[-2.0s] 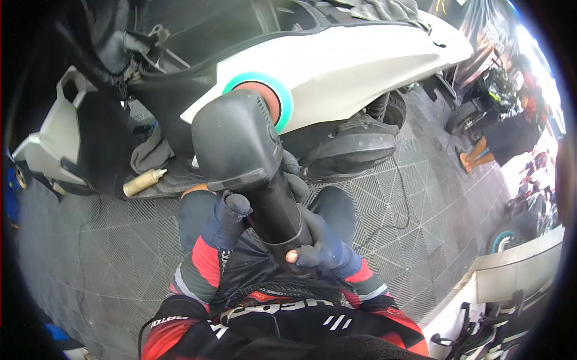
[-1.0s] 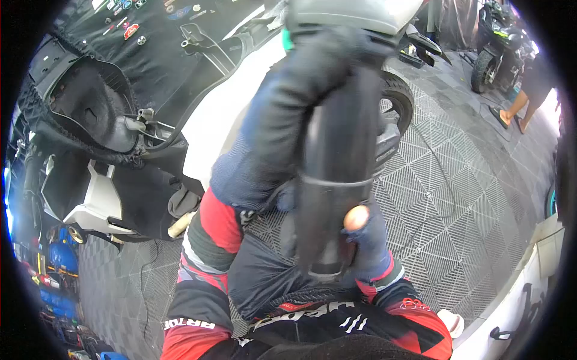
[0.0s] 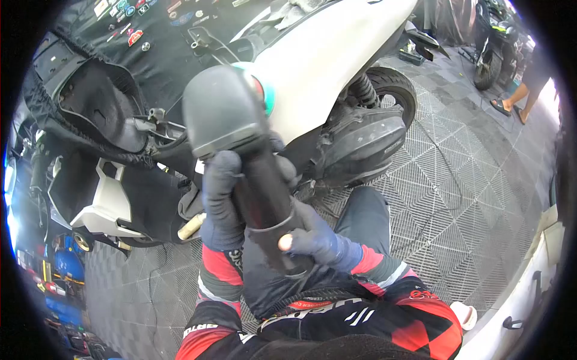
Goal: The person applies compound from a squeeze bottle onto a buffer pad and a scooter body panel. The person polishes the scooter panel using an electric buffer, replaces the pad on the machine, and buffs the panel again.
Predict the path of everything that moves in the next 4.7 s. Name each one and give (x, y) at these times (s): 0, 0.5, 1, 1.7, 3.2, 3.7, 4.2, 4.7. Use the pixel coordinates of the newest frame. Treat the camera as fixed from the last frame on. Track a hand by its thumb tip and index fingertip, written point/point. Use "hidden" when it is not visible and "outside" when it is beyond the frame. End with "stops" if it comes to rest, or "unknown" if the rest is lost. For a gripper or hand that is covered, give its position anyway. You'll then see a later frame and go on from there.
black electric buffer with green pad: (248, 162) (371, 99) (396, 87) (311, 70) (221, 153) (288, 111) (386, 52) (263, 136)
left hand: (222, 148)/(271, 135) (417, 109)/(379, 70) (432, 81)/(401, 55) (258, 16)/(306, 20) (186, 143)/(207, 114) (248, 81)/(269, 51) (348, 1)/(370, 0) (224, 122)/(249, 86)
right hand: (281, 239)/(254, 201) (391, 163)/(351, 139) (427, 151)/(376, 139) (355, 100)/(349, 139) (255, 230)/(281, 186) (340, 184)/(347, 151) (431, 92)/(409, 106) (299, 206)/(321, 174)

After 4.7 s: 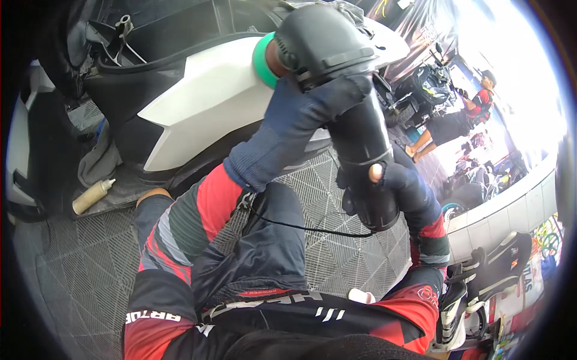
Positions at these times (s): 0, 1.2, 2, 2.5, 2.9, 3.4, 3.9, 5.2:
black electric buffer with green pad: (347, 108) (396, 100) (264, 140) (318, 125) (377, 111) (396, 114) (279, 116) (370, 104)
left hand: (367, 88)/(360, 70) (411, 71)/(405, 62) (272, 176)/(274, 106) (307, 108)/(328, 89) (379, 40)/(380, 71) (388, 47)/(399, 82) (211, 69)/(325, 80) (377, 52)/(394, 84)
right hand: (373, 169)/(345, 153) (420, 139)/(379, 128) (280, 214)/(279, 172) (350, 223)/(310, 163) (400, 174)/(337, 149) (413, 156)/(384, 131) (309, 211)/(237, 170) (377, 171)/(314, 132)

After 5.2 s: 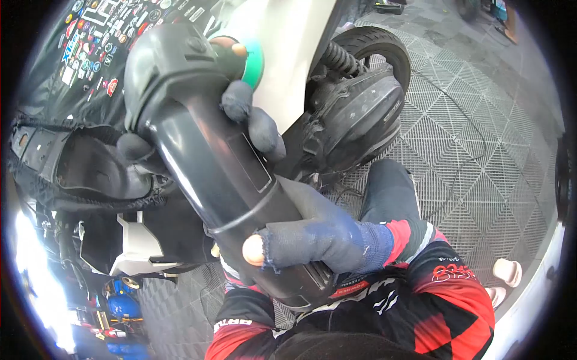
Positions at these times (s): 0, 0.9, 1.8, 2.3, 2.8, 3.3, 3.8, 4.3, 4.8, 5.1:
black electric buffer with green pad: (207, 153) (197, 197) (193, 186) (197, 233) (214, 125) (216, 202) (209, 234) (201, 161) (205, 155) (206, 224)
left hand: (127, 151)/(245, 42) (149, 212)/(221, 115) (124, 163)/(205, 81) (157, 245)/(194, 178) (123, 97)/(227, 13) (149, 201)/(220, 123) (174, 239)/(206, 173) (121, 146)/(204, 66) (118, 123)/(204, 49) (150, 237)/(214, 150)
right hand: (254, 249)/(228, 199) (244, 272)/(226, 225) (230, 262)/(215, 221) (228, 286)/(229, 247) (253, 162)/(242, 186) (248, 260)/(253, 223) (236, 286)/(231, 244) (232, 199)/(243, 217) (232, 179)/(237, 183) (233, 269)/(244, 240)

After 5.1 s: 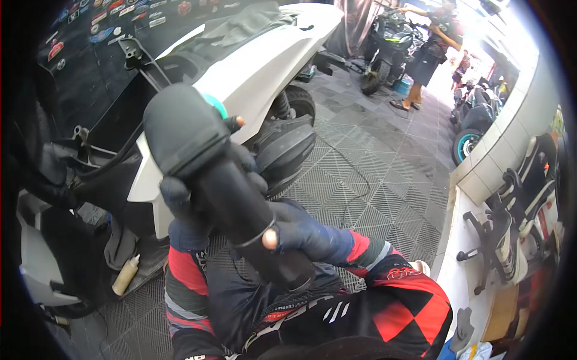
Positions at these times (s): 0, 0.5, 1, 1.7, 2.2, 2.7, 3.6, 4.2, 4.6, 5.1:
black electric buffer with green pad: (219, 184) (245, 151) (325, 96) (224, 216) (314, 87) (242, 170) (293, 123) (289, 109) (225, 168) (333, 80)
left hand: (149, 183)/(235, 120) (171, 138)/(260, 92) (284, 28)/(322, 43) (166, 229)/(225, 149) (274, 28)/(324, 47) (172, 149)/(254, 107) (228, 69)/(295, 70) (231, 51)/(277, 52) (133, 138)/(232, 96) (285, 33)/(307, 26)
right hand: (257, 229)/(230, 221) (287, 198)/(249, 198) (357, 107)/(312, 134) (267, 262)/(247, 256) (344, 107)/(289, 128) (275, 206)/(250, 214) (325, 150)/(283, 171) (332, 109)/(270, 138) (262, 194)/(228, 202) (375, 82)/(309, 100)

